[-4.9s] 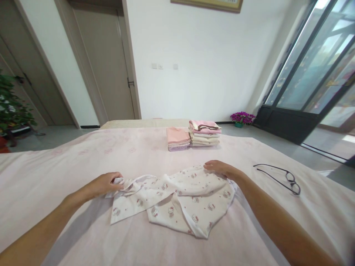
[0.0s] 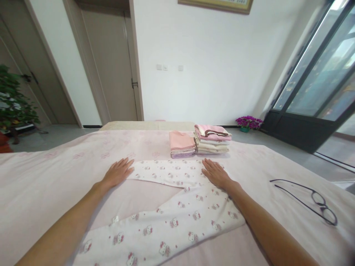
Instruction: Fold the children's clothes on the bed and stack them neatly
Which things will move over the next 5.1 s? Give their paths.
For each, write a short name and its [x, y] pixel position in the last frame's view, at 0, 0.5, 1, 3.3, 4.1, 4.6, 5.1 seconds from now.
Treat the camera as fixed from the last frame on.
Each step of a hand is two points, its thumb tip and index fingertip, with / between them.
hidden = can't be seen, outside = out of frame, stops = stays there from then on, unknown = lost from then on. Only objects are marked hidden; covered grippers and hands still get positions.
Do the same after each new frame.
white patterned children's pants: [183, 199] [184, 200] [185, 198] [177, 221] [184, 209] [184, 202] [180, 202]
left hand: [131, 169]/[133, 161] [117, 163]/[115, 164] [129, 165]/[132, 159] [67, 261]/[74, 235] outside/[131, 244] unknown
right hand: [205, 171]/[202, 163] [204, 171]/[202, 162] [204, 171]/[202, 162] [246, 192]/[244, 186] [221, 197]/[216, 182] [224, 175]/[226, 174] [224, 176]/[228, 175]

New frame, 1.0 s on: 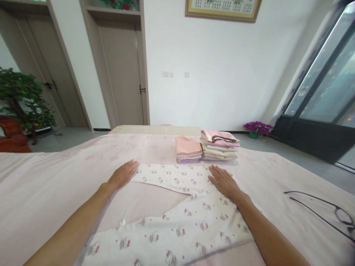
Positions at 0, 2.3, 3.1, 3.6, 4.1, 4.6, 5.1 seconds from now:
white patterned children's pants: [191, 205] [184, 230] [191, 217] [190, 210] [186, 209] [172, 233] [173, 259]
left hand: [136, 168]/[139, 162] [77, 261]/[83, 236] outside/[138, 250] unknown
right hand: [211, 178]/[209, 169] [258, 203]/[256, 196] [230, 207]/[224, 191] [233, 184]/[235, 182] [233, 185]/[237, 183] [251, 192]/[252, 189] [260, 211]/[263, 207]

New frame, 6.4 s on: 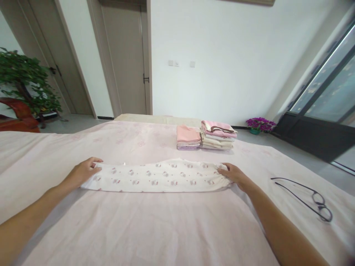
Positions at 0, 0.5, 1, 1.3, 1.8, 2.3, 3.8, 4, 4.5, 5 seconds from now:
white patterned children's pants: [164, 177] [167, 178] [170, 178] [172, 180] [172, 181] [173, 181] [160, 176] [162, 179] [158, 178] [159, 177]
left hand: [100, 166]/[100, 162] [148, 179]/[152, 166] [161, 159]/[162, 161] [178, 158]/[176, 160] [177, 162]/[176, 162] [179, 166]/[176, 165] [189, 167]/[192, 164] [184, 177]/[187, 167] [144, 163]/[148, 159] [132, 179]/[139, 168]
right hand: [218, 168]/[218, 164] [207, 171]/[206, 159] [208, 175]/[208, 165] [208, 175]/[208, 165] [208, 175]/[208, 165] [208, 174]/[208, 165] [203, 174]/[203, 162] [201, 177]/[201, 166] [202, 177]/[201, 166] [179, 162]/[176, 159]

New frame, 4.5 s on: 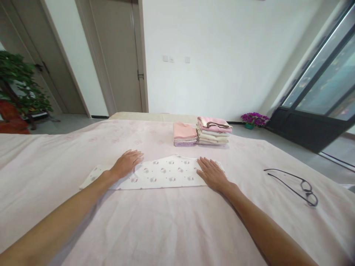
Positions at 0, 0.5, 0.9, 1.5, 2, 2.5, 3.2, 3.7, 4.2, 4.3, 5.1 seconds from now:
left hand: [142, 160]/[145, 156] [130, 176]/[136, 165] [121, 171]/[126, 161] [113, 165]/[116, 164] [107, 162]/[105, 166] [104, 160]/[97, 167] [99, 166]/[97, 167] [97, 165]/[96, 168] [98, 166]/[100, 162] [98, 167]/[99, 159] [98, 164]/[99, 163]
right hand: [199, 171]/[198, 161] [176, 158]/[173, 155] [171, 155]/[171, 158] [173, 153]/[173, 153] [172, 152]/[173, 153] [171, 153]/[172, 155] [170, 153]/[172, 155] [144, 162]/[145, 162] [145, 161]/[145, 162] [145, 162]/[145, 162] [144, 160]/[146, 159]

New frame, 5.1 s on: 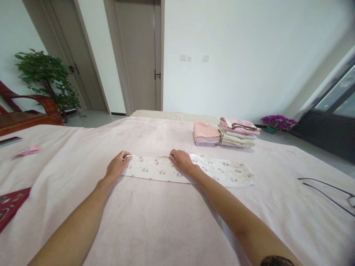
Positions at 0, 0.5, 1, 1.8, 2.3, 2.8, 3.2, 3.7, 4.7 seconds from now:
white patterned children's pants: [182, 171] [181, 171] [180, 170] [181, 169] [182, 170] [186, 170] [212, 170] [208, 171] [214, 172]
left hand: [130, 157]/[130, 157] [128, 157]/[128, 157] [153, 163]/[156, 156] [133, 163]/[133, 155] [128, 163]/[121, 165] [135, 158]/[132, 161] [192, 165]/[188, 163] [176, 161]/[178, 159] [194, 190]/[198, 174]
right hand: [171, 157]/[172, 156] [170, 158]/[171, 156] [183, 162]/[184, 153] [221, 169]/[222, 160] [222, 167]/[222, 160] [225, 166]/[221, 161] [198, 165]/[191, 168] [204, 164]/[202, 162] [237, 170]/[232, 167]

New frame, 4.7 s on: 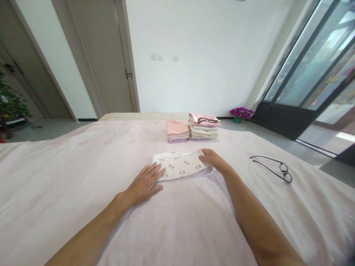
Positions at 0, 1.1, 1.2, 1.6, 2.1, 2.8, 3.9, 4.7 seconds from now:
white patterned children's pants: [181, 166] [183, 166] [183, 166] [182, 166] [187, 165] [191, 161] [196, 161] [196, 163]
left hand: [162, 186]/[166, 170] [164, 189]/[170, 175] [165, 190]/[170, 176] [161, 181]/[165, 173] [164, 164]/[161, 166] [180, 154]/[182, 150] [204, 184]/[206, 171] [148, 161]/[149, 156]
right hand: [201, 159]/[197, 157] [198, 155]/[198, 148] [185, 158]/[186, 149] [188, 163]/[190, 154] [172, 175]/[172, 163] [192, 160]/[187, 155] [207, 164]/[206, 154] [206, 163]/[208, 159]

